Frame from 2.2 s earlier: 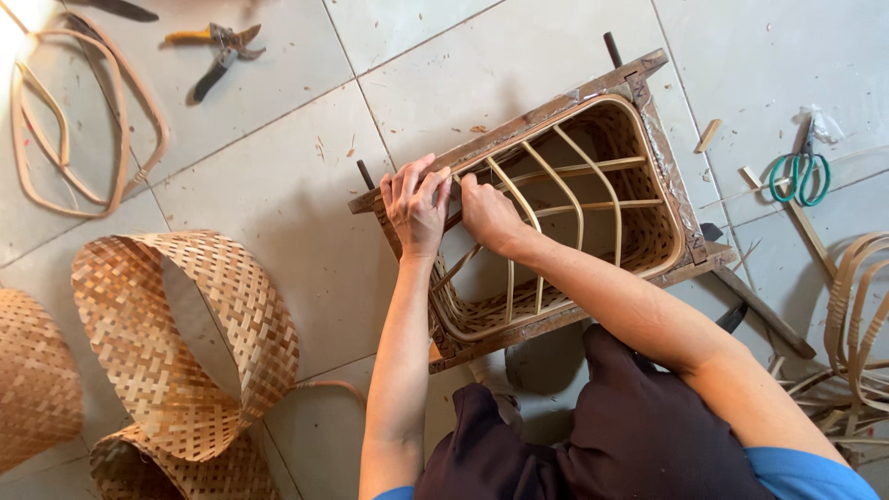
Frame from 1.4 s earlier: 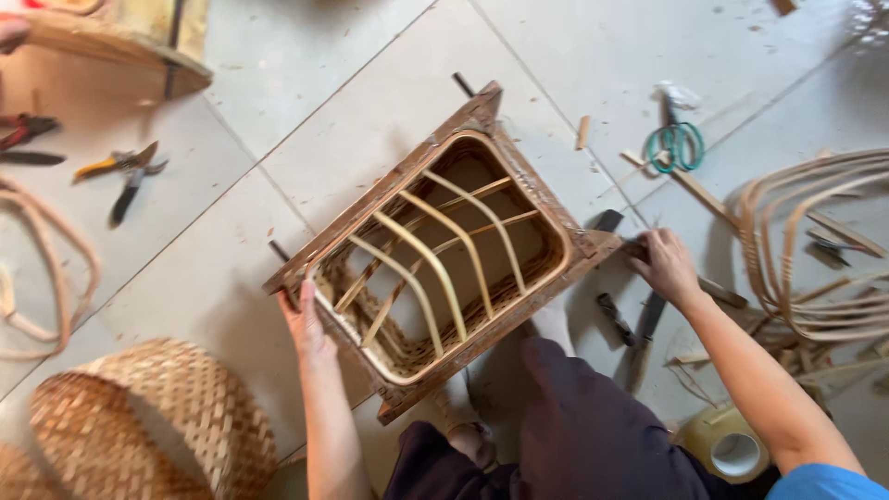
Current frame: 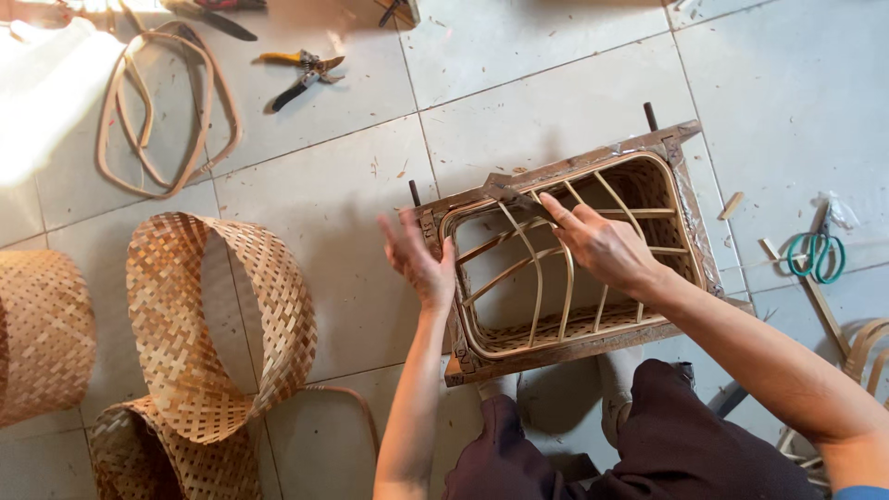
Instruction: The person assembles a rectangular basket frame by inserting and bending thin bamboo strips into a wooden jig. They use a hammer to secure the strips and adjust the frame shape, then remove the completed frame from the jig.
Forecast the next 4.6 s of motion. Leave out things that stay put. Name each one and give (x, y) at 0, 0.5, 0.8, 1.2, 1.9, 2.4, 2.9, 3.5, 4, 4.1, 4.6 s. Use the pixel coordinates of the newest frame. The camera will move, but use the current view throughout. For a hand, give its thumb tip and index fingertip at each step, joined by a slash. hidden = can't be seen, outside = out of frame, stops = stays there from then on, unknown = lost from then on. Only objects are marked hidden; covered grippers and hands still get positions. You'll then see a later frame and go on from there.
wooden jig with woven basket frame: (572, 253) (569, 254) (562, 256) (565, 258) (564, 258) (564, 262) (562, 255) (559, 251) (557, 242) stops
wooden-handled hammer: (549, 215) (611, 206) (626, 199) (638, 192) (739, 214) (754, 275) (711, 351) (664, 367) (563, 356) (543, 354) (496, 282)
left hand: (453, 236)/(420, 214) (478, 212)/(497, 195) (478, 211)/(496, 194) (477, 213)/(494, 195) (479, 212)/(494, 196) (478, 212)/(494, 196) (479, 209)/(493, 195) (471, 210)/(485, 193) (444, 218)/(445, 198) (413, 244)/(405, 223) (457, 322)/(435, 290)
right hand: (557, 238)/(547, 192) (613, 232)/(609, 186) (619, 229)/(617, 182) (637, 224)/(637, 178) (719, 249)/(736, 210) (732, 314)/(749, 276) (720, 401)/(724, 366) (682, 406)/(651, 352) (585, 367)/(536, 354) (563, 360)/(517, 343) (503, 287)/(475, 258)

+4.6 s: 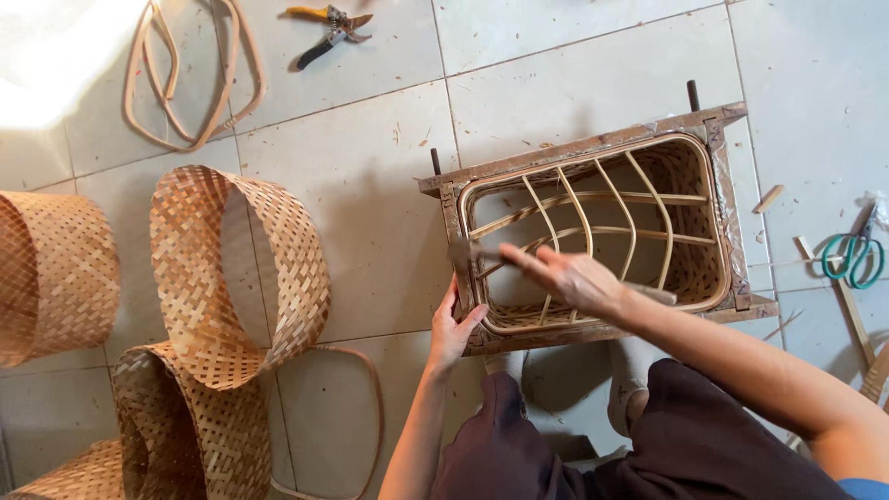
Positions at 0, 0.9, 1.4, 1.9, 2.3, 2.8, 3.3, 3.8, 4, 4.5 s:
wooden-handled hammer: (535, 267) (811, 145) (870, 263) (876, 360) (806, 318) (778, 301) stops
left hand: (485, 308)/(464, 274) (483, 307)/(460, 277) (472, 290)/(454, 271) (467, 276)/(443, 257) (501, 191)/(496, 145) (513, 187)/(512, 154) (513, 212)/(511, 174) (513, 214)/(514, 174) (514, 214)/(515, 174) (511, 187)/(514, 154)
right hand: (535, 276)/(509, 244) (716, 202)/(733, 158) (743, 307)/(763, 267) (762, 363)/(795, 341) (750, 347)/(781, 324) (732, 230)/(719, 219) (733, 250)/(722, 237) (733, 249)/(724, 236) (733, 249)/(721, 236) (724, 235)/(714, 230)

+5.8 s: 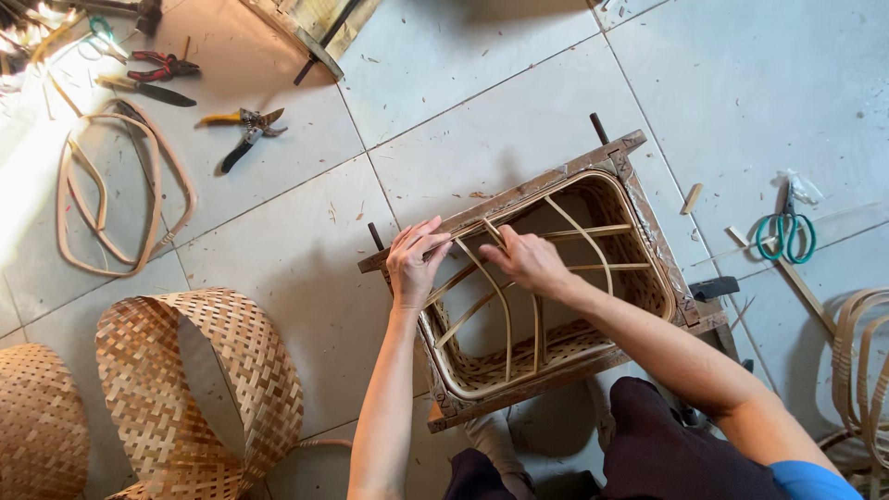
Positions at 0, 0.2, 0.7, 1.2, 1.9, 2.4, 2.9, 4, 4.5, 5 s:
bunch of short bamboo strips: (535, 285) (527, 277) (492, 278) (548, 251) (616, 224) (607, 223) (777, 294) (675, 389) (685, 383) (685, 383)
left hand: (447, 242)/(444, 234) (447, 241)/(443, 235) (447, 241)/(441, 236) (452, 237)/(443, 232) (450, 237)/(441, 231) (468, 236)/(470, 224) (485, 249)/(488, 227) (492, 257)/(496, 221) (499, 262)/(494, 223) (503, 245)/(491, 210)
right hand: (490, 242)/(509, 243) (497, 244)/(507, 243) (487, 260)/(489, 248) (535, 228)/(539, 219) (574, 215)/(576, 211) (555, 210)/(558, 208) (732, 250)/(750, 240) (655, 371)/(667, 349) (700, 271)/(698, 261) (745, 349)/(746, 341)

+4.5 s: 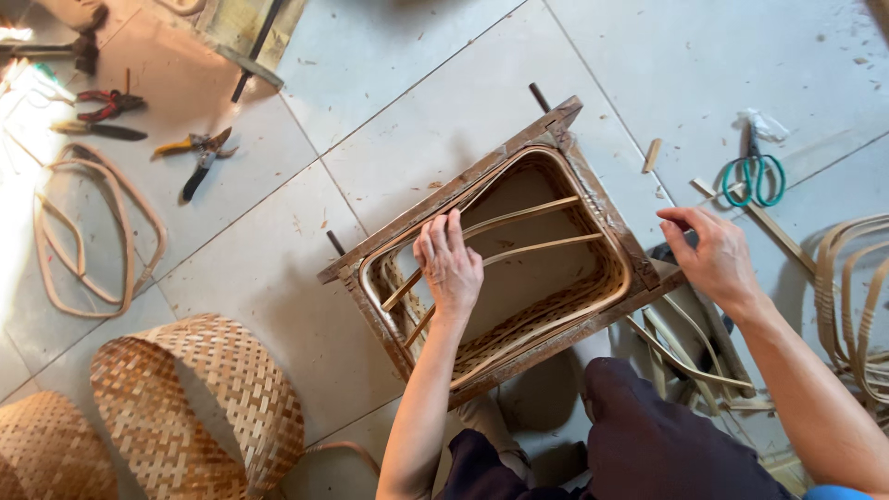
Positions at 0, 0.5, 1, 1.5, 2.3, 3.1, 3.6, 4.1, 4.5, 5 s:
black-bladed knife with wooden handle: (722, 331) (722, 331) (717, 337) (738, 285) (361, 209) (396, 189) (397, 180) (428, 164) (460, 135) (475, 133)
left hand: (466, 247)/(451, 209) (466, 230)/(447, 196) (463, 233)/(454, 204) (461, 232)/(452, 198) (477, 211)/(465, 188) (478, 223)/(464, 201) (470, 222)/(456, 202) (465, 225)/(448, 198) (462, 226)/(446, 197) (468, 234)/(454, 199)
right hand: (670, 228)/(668, 216) (740, 300)/(740, 292) (703, 317)/(723, 328) (737, 259)/(748, 262) (377, 226)/(379, 222) (413, 198)/(420, 193) (416, 198)/(420, 193) (430, 180)/(445, 178) (456, 159)/(472, 155) (467, 156)/(485, 152)

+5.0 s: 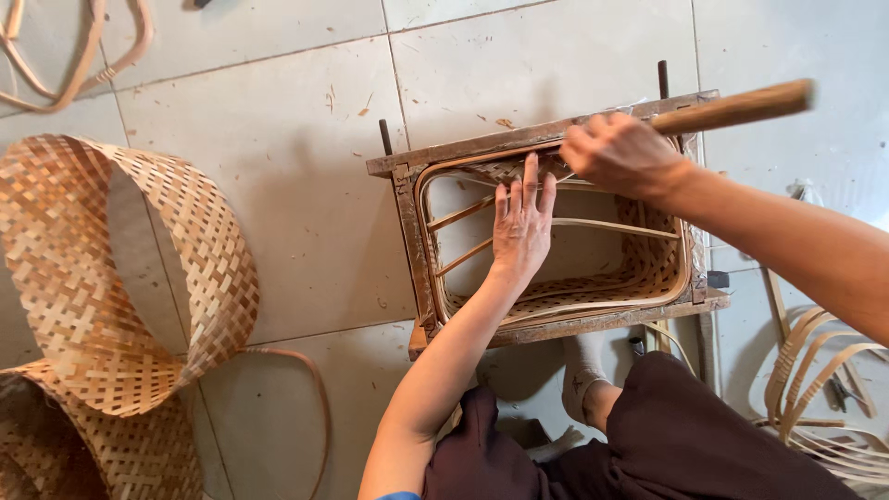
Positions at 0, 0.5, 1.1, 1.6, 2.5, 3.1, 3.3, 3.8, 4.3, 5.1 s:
black-bladed knife with wooden handle: (681, 119) (715, 106) (776, 96) (725, 85) (811, 326) (804, 329) stops
thin bamboo strip: hidden hidden hidden hidden hidden hidden (711, 384) (871, 297) (805, 220) (703, 235)
left hand: (537, 213)/(546, 172) (536, 215)/(544, 176) (537, 215)/(546, 179) (533, 214)/(539, 177) (606, 349)/(607, 310) (601, 351)/(604, 309) (599, 349)/(602, 307) (601, 347)/(606, 314) (598, 347)/(602, 314) (573, 165)/(587, 157)
right hand: (589, 135)/(610, 140) (601, 132)/(617, 133) (647, 123)/(655, 128) (599, 141)/(605, 143) (747, 313)/(781, 303) (654, 332)/(666, 338) (692, 332)/(697, 332) (802, 222)/(778, 216) (681, 149)/(662, 163) (617, 175)/(619, 181)

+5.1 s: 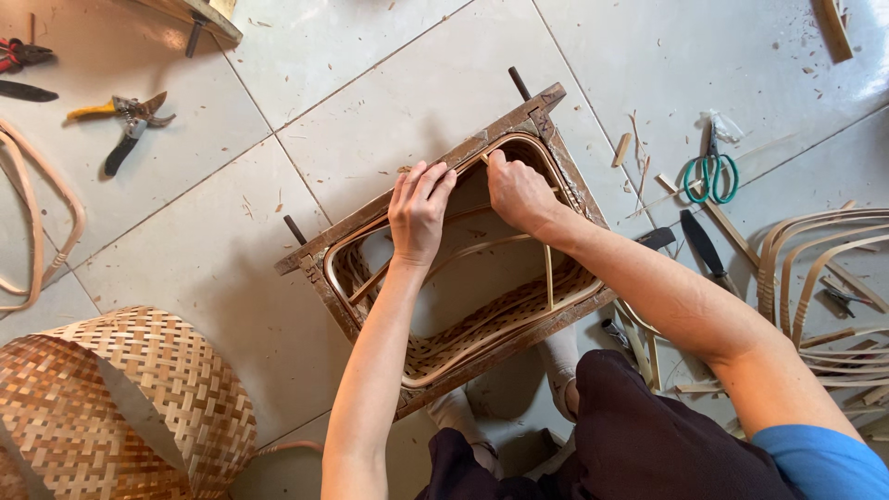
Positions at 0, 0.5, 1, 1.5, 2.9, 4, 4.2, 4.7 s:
thin bamboo strip: (539, 229) (537, 232) (497, 223) (538, 221) stops
left hand: (444, 182)/(451, 171) (447, 180)/(448, 171) (410, 198)/(420, 173) (416, 195)/(413, 181) (411, 196)/(412, 188) (405, 202)/(404, 196) (405, 208)/(403, 199) (394, 207)/(391, 203)
right hand: (496, 168)/(502, 171) (492, 179)/(493, 175) (487, 182)/(485, 161) (619, 279)/(628, 261) (465, 169)/(464, 182) (591, 185)/(585, 175) (652, 254)/(657, 254) (671, 261)/(666, 253)

